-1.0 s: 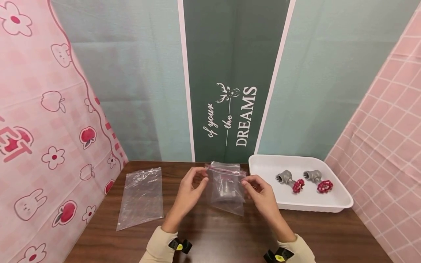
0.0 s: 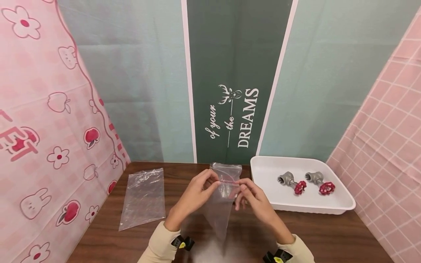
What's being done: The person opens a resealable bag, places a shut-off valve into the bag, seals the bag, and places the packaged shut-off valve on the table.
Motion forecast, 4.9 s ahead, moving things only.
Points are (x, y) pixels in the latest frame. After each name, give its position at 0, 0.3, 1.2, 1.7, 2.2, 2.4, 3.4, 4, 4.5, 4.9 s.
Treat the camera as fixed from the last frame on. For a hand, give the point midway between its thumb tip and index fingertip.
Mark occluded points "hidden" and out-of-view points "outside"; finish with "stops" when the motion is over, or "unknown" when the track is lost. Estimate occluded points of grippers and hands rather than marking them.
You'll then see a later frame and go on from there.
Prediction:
clear resealable plastic bag: (220, 206) (225, 208) (230, 210) (231, 210) (225, 207) (225, 207) (221, 205) stops
left hand: (224, 184) (227, 189) (231, 198) (232, 201) (227, 199) (227, 201) (221, 195) (222, 196) stops
right hand: (243, 188) (238, 184) (237, 197) (240, 199) (245, 196) (245, 195) (243, 196) (243, 194) (247, 186) (253, 178)

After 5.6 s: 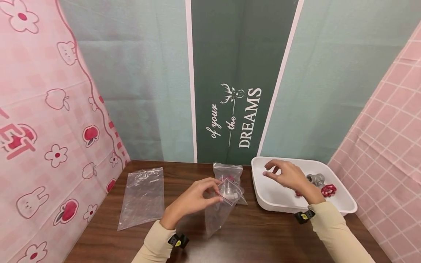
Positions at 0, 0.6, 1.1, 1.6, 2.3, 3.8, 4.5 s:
right hand: (269, 173) (280, 171) (289, 173) (296, 177) (299, 182) (302, 187) (298, 185)

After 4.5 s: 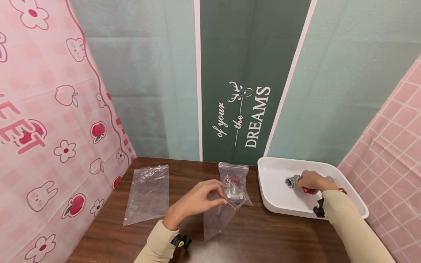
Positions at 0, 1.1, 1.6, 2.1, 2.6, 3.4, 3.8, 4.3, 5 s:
metal shut-off valve with red handwheel: (299, 183) (299, 183) (297, 180) (296, 179) (293, 179) (290, 180) (290, 182) (287, 184) (280, 185)
right hand: (306, 188) (306, 188) (303, 185) (303, 185) (298, 185) (294, 187) (294, 190) (293, 190) (287, 192)

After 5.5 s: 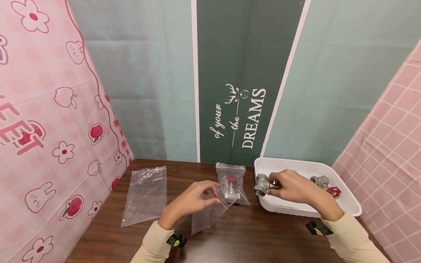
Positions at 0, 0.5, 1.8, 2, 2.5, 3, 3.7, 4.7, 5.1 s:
clear resealable plastic bag: (210, 209) (211, 209) (214, 210) (214, 210) (215, 211) (214, 211) (216, 211) (220, 213) (220, 213)
metal shut-off valve with red handwheel: (270, 186) (261, 187) (239, 193) (238, 194) (236, 195) (236, 196) (235, 196) (232, 201) (230, 202)
left hand: (221, 202) (222, 202) (225, 202) (227, 202) (229, 203) (229, 204) (230, 204) (232, 207) (231, 208)
right hand: (276, 192) (266, 193) (247, 200) (246, 202) (245, 203) (243, 205) (242, 202) (234, 206) (233, 207)

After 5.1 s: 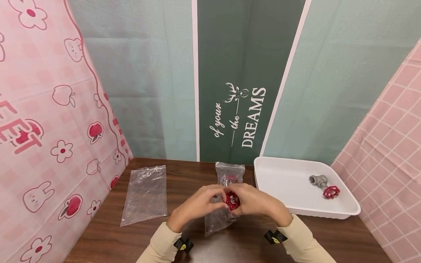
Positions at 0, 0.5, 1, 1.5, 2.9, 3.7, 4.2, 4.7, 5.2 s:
clear resealable plastic bag: (220, 213) (221, 215) (221, 215) (222, 215) (224, 215) (224, 214) (227, 212) (227, 208) (228, 204)
left hand: (231, 207) (231, 210) (230, 209) (230, 208) (236, 191) (226, 192) (221, 192) (219, 189) (220, 187)
right hand: (233, 207) (233, 211) (232, 211) (235, 207) (240, 209) (242, 203) (246, 199) (247, 195) (250, 189)

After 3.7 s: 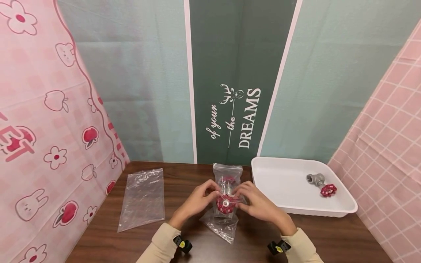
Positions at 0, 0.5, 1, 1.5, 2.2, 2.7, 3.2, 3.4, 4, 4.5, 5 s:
clear resealable plastic bag: (222, 216) (224, 213) (225, 209) (226, 206) (225, 202) (222, 205) (220, 206) (222, 205) stops
left hand: (224, 194) (219, 194) (216, 191) (217, 189) (215, 192) (213, 192) (213, 191) (214, 192) (217, 190) stops
right hand: (240, 204) (244, 200) (245, 196) (247, 190) (249, 191) (248, 192) (235, 205) (238, 200) (242, 195) (233, 195) (221, 194)

